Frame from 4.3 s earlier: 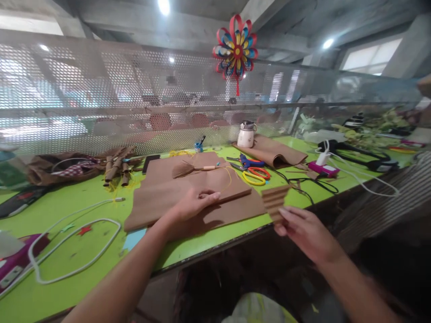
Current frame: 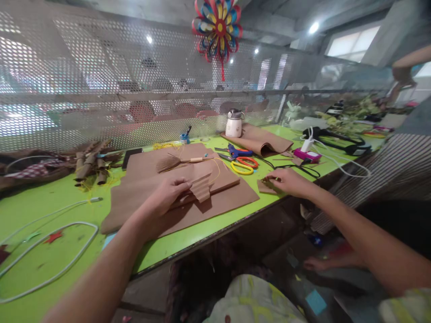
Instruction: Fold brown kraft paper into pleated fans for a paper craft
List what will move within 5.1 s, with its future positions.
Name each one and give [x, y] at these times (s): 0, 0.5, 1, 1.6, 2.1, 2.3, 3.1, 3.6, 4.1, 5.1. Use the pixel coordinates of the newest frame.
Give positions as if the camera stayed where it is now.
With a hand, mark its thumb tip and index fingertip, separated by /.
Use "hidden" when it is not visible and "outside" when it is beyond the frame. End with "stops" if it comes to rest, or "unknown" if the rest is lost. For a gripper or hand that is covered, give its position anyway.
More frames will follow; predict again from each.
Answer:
large pleated kraft paper piece: [201, 188] [200, 187] [201, 188] [199, 188] [202, 180] [195, 181] [192, 180] [204, 177] [238, 173] [218, 180]
small pleated kraft paper triangle: [267, 183] [267, 169] [264, 177] stops
left hand: [196, 184]/[195, 186] [196, 185]/[192, 188] [196, 185]/[193, 188] [196, 184]/[192, 188] [191, 178]/[191, 185] [187, 176]/[191, 180] [193, 180]/[197, 178] [185, 167]/[193, 178] [185, 171]/[188, 180] [203, 186]/[206, 188]
right hand: [270, 180]/[265, 181] [274, 170]/[267, 167] [225, 312]/[214, 292] [217, 271]/[212, 279] [207, 191]/[207, 193] [198, 192]/[202, 198] [235, 201]/[230, 203] [213, 176]/[213, 179] [250, 171]/[254, 167] [229, 179]/[228, 180]

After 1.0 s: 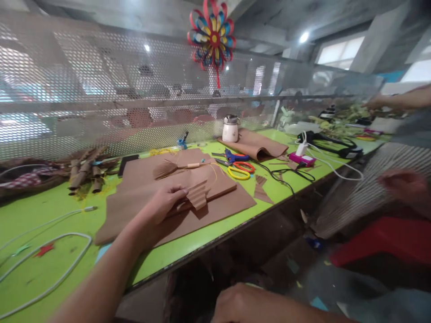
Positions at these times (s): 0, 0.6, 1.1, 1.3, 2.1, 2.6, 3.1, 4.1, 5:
large pleated kraft paper piece: [197, 195] [195, 194] [198, 187] [191, 187] [189, 187] [200, 184] [234, 179] [214, 187] [198, 188]
left hand: [192, 192]/[189, 195] [192, 190]/[188, 194] [187, 185]/[188, 191] [183, 183]/[187, 187] [190, 187]/[194, 185] [181, 174]/[189, 185] [181, 178]/[184, 187] [199, 193]/[202, 195] [193, 189]/[188, 196]
right hand: outside/[211, 303] [214, 281]/[208, 289] [203, 198]/[203, 200] [194, 199]/[198, 205] [231, 207]/[227, 209] [209, 183]/[210, 185] [245, 177]/[249, 174] [225, 185]/[224, 186] [216, 216]/[213, 209]

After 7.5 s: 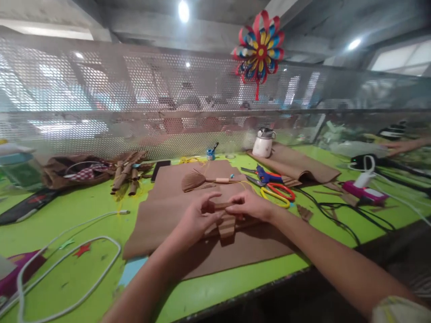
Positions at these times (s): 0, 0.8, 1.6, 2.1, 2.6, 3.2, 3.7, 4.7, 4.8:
large pleated kraft paper piece: [226, 224] [225, 220] [225, 222] [224, 224] [224, 223] [223, 222] [207, 219] [226, 226] [223, 227]
left hand: [226, 214]/[223, 197] [227, 210]/[224, 203] [220, 211]/[219, 217] [225, 212]/[220, 217] [225, 214]/[221, 220] [223, 213]/[217, 219] [215, 211]/[216, 211] [217, 218]/[219, 222] [217, 217]/[218, 222]
right hand: [227, 210]/[229, 214] [233, 206]/[227, 198] [233, 206]/[236, 210] [233, 210]/[230, 212] [229, 212]/[227, 215] [240, 185]/[237, 191] [205, 208]/[205, 211] [229, 210]/[228, 214] [229, 211]/[229, 215]

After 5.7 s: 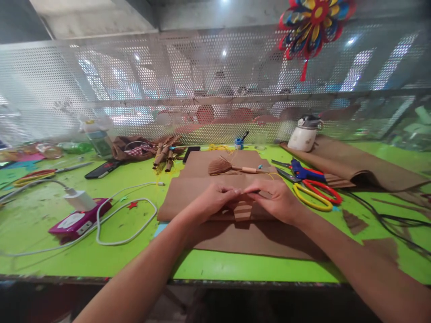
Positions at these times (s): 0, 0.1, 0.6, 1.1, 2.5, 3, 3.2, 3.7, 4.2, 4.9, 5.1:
large pleated kraft paper piece: [242, 209] [241, 209] [242, 204] [244, 202] [245, 196] [247, 195] [246, 195] [246, 196] [244, 196] [246, 200] [248, 198]
left hand: [245, 193]/[239, 205] [245, 194]/[239, 205] [245, 193]/[239, 203] [242, 189]/[234, 195] [240, 189]/[244, 192] [244, 194]/[249, 196] [241, 191]/[247, 195] [243, 193]/[244, 200] [241, 193]/[241, 201] [247, 195]/[245, 204] [246, 196]/[248, 202]
right hand: [250, 195]/[243, 195] [250, 196]/[243, 196] [249, 189]/[252, 197] [251, 185]/[258, 194] [248, 193]/[248, 169] [249, 189]/[249, 169] [248, 188]/[247, 169] [248, 190]/[251, 191] [251, 190]/[249, 190] [252, 193]/[249, 196] [255, 193]/[253, 195]

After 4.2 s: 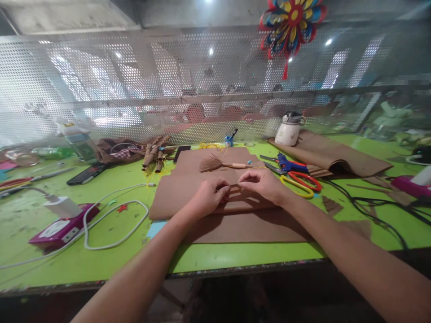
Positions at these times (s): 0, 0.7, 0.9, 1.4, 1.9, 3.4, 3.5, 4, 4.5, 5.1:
left hand: [230, 188]/[231, 196] [236, 189]/[234, 198] [235, 191]/[237, 196] [232, 185]/[230, 191] [229, 183]/[232, 185] [232, 185]/[236, 187] [232, 185]/[236, 188] [231, 186]/[233, 193] [231, 189]/[233, 193] [235, 190]/[235, 196]
right hand: [239, 185]/[238, 184] [241, 188]/[238, 190] [243, 187]/[241, 189] [244, 175]/[239, 173] [239, 184]/[239, 160] [236, 183]/[235, 164] [235, 184]/[237, 162] [240, 180]/[240, 177] [237, 190]/[236, 189] [238, 183]/[237, 177]

